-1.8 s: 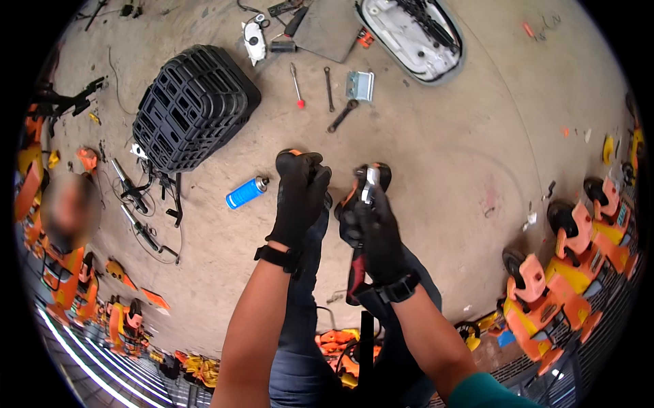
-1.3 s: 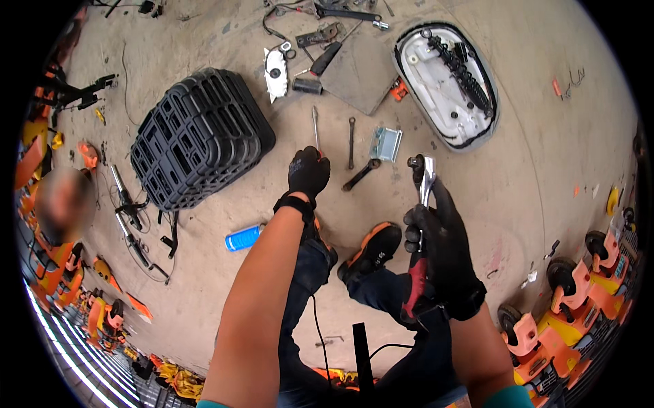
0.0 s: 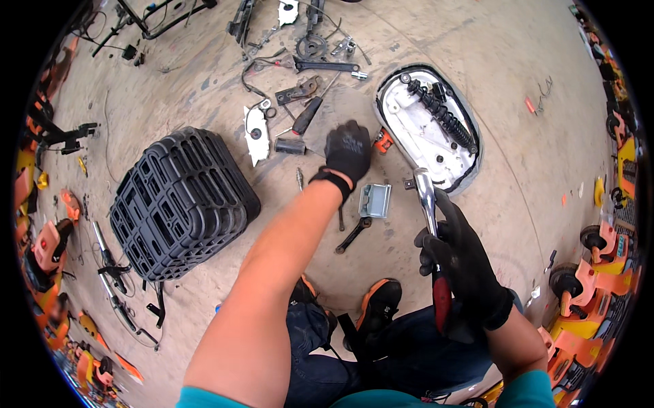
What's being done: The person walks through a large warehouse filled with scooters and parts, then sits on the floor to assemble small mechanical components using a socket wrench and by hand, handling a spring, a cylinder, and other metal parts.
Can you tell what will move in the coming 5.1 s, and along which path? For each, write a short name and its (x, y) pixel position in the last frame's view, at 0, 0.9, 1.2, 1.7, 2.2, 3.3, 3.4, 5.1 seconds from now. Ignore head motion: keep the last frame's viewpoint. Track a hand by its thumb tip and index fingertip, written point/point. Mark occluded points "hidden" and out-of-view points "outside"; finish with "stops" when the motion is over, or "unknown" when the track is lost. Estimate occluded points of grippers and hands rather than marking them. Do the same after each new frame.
ratchet wrench with red handle: (433, 245) (465, 266) (561, 263) (525, 316) (519, 297) (520, 277) (520, 278) (497, 268)
short chrome socket: (360, 74) (387, 100) (420, 134) (400, 181) (402, 164) (407, 158) (406, 158) (361, 132)
left hand: (357, 144)/(353, 135) (367, 78)/(369, 74) (413, 148)/(400, 116) (396, 197)/(378, 141) (395, 180)/(385, 133) (396, 185)/(393, 131) (395, 185)/(393, 131) (342, 110)/(363, 107)
right hand: (427, 241)/(433, 198) (457, 269)/(468, 230) (476, 191)/(459, 154) (457, 233)/(434, 190) (457, 225)/(438, 183) (454, 223)/(445, 176) (454, 223)/(445, 176) (444, 217)/(427, 183)

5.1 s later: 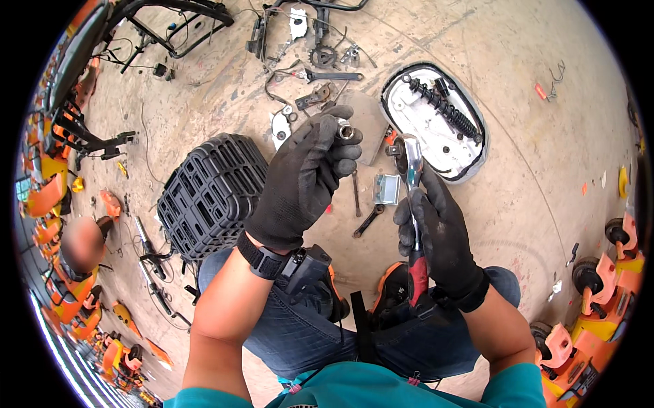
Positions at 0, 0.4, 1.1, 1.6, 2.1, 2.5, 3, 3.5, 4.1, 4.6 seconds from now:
ratchet wrench with red handle: (416, 219) (402, 216) (352, 215) (336, 179) (332, 152) (345, 149) stops
short chrome socket: (345, 132) (349, 135) (312, 121) (295, 115) (295, 115) (295, 115) (295, 115) hidden hidden hidden
wide deep chrome socket: (355, 57) (355, 57) (355, 57) (355, 57) (355, 57) (354, 59) (316, 40) (284, 61) (276, 55) (312, 43)
left hand: (322, 119)/(346, 113) (337, 126)/(348, 123) (313, 133)/(311, 133) (365, 164)/(356, 152) (234, 106)/(227, 102) (220, 140)/(206, 134) (213, 137)/(196, 131) (307, 84)/(284, 52) (283, 88)/(272, 66) (307, 92)/(296, 63)
right hand: (417, 194)/(410, 168) (413, 196)/(409, 168) (401, 206)/(408, 179) (387, 176)/(392, 164) (364, 147)/(375, 143) (357, 67)/(367, 60) (337, 36)/(330, 38) (322, 61)/(299, 75) (331, 49)/(310, 69) (357, 29)/(346, 74)

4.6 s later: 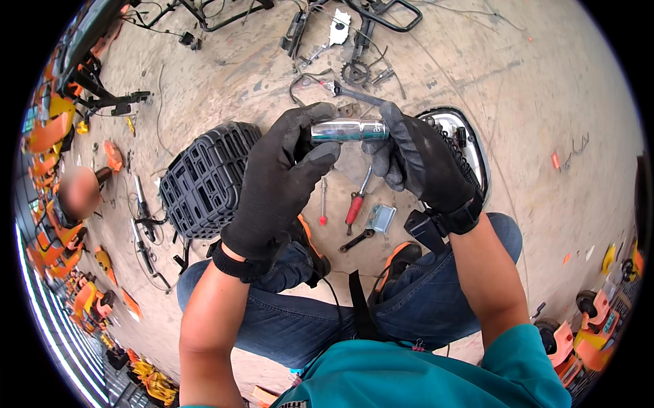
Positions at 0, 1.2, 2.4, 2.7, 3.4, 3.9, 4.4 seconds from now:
wide deep chrome socket: (349, 131) (357, 129) (337, 154) (337, 151) (340, 156) (340, 153) (349, 147)
left hand: (331, 158)/(328, 117) (328, 154)/(336, 124) (332, 132)/(342, 113) (332, 129)/(339, 115) (327, 148)/(332, 138) (318, 161)/(334, 134) (367, 162)/(345, 101)
right hand: (399, 106)/(372, 147) (398, 107)/(375, 147) (359, 165)/(336, 172) (359, 163)/(337, 164) (364, 148)/(340, 171) (363, 148)/(339, 173) (377, 132)/(353, 140)

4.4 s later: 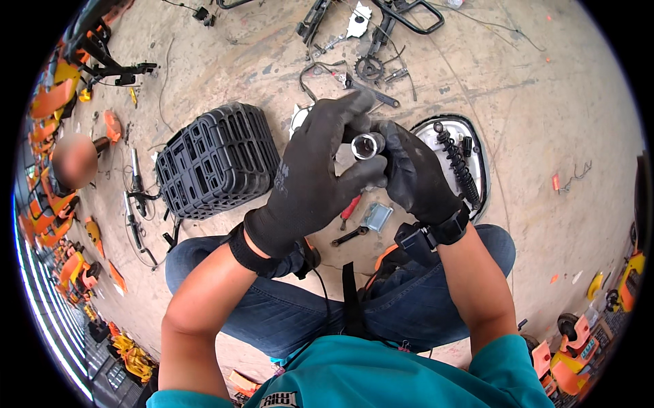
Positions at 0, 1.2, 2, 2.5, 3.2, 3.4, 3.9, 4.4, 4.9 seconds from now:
wide deep chrome socket: (365, 146) (368, 143) (404, 124) stops
slim deep chrome socket: (396, 74) (396, 74) (401, 75) (402, 84) (283, 164) (289, 176) (303, 165) (315, 164) (320, 164)
left hand: (379, 162)/(364, 98) (339, 172)/(337, 140) (310, 234)/(306, 192) (308, 232)/(303, 192) (276, 185)/(279, 159) (284, 188)/(288, 170) (296, 177)/(300, 157) (303, 177)/(310, 161) (306, 181)/(310, 167)
right hand: (392, 133)/(365, 137) (381, 134)/(380, 130) (408, 75)/(406, 68) (410, 92)/(414, 87) (317, 180)/(306, 156) (323, 185)/(312, 159) (337, 173)/(319, 147) (347, 168)/(327, 142) (348, 168)/(331, 140)

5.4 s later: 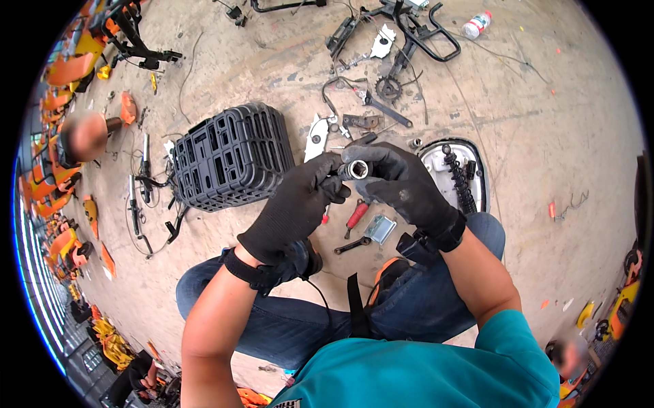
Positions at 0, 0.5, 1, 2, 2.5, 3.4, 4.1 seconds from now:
slim deep chrome socket: (354, 170) (355, 172) (355, 177) (350, 196) (355, 239) (255, 226) (297, 187)
left hand: (346, 182)/(348, 172) (355, 193)/(348, 183) (355, 197)/(346, 188) (356, 213)/(353, 178) (358, 256)/(358, 230) (255, 232)/(261, 219) (299, 202)/(307, 177)
right hand: (363, 186)/(348, 158) (366, 174)/(359, 152) (369, 175)/(365, 163) (370, 178)/(366, 177) (386, 164)/(386, 165) (352, 71)/(355, 67) (320, 160)/(309, 138)

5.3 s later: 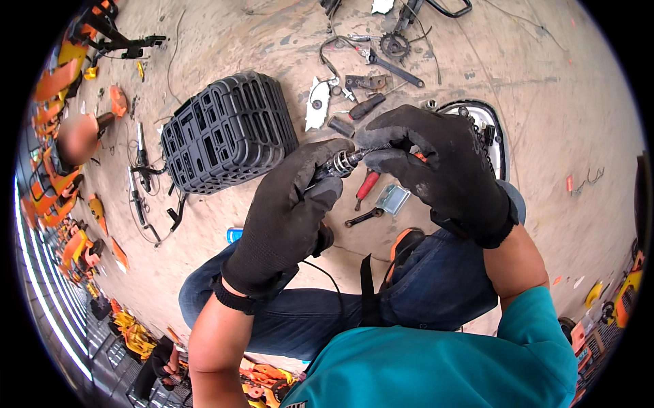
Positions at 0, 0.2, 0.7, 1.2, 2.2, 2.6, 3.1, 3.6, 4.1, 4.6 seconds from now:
slim deep chrome socket: (332, 168) (340, 168) (348, 177) (348, 171) (343, 170) (360, 180) (364, 180) (365, 181) (371, 181) (329, 165)
dark metal bolt: (372, 151) (379, 158) (378, 165) (371, 163) (435, 112) (406, 176) (415, 173) (417, 172) (424, 172) (418, 141)
left hand: (332, 188)/(346, 152) (339, 192)/(353, 155) (344, 195)/(356, 166) (351, 189)/(356, 161) (338, 196)/(348, 173) (365, 203)/(376, 159) (374, 203)/(377, 154) (378, 203)/(373, 153) (368, 206)/(386, 155) (320, 143)/(341, 122)
right hand: (379, 158)/(371, 135) (390, 161)/(382, 140) (383, 168)/(385, 153) (388, 156)/(379, 143) (481, 95)/(458, 95) (419, 170)/(401, 153) (416, 180)/(404, 159) (417, 179)/(407, 158) (417, 179)/(413, 154) (427, 153)/(414, 135)

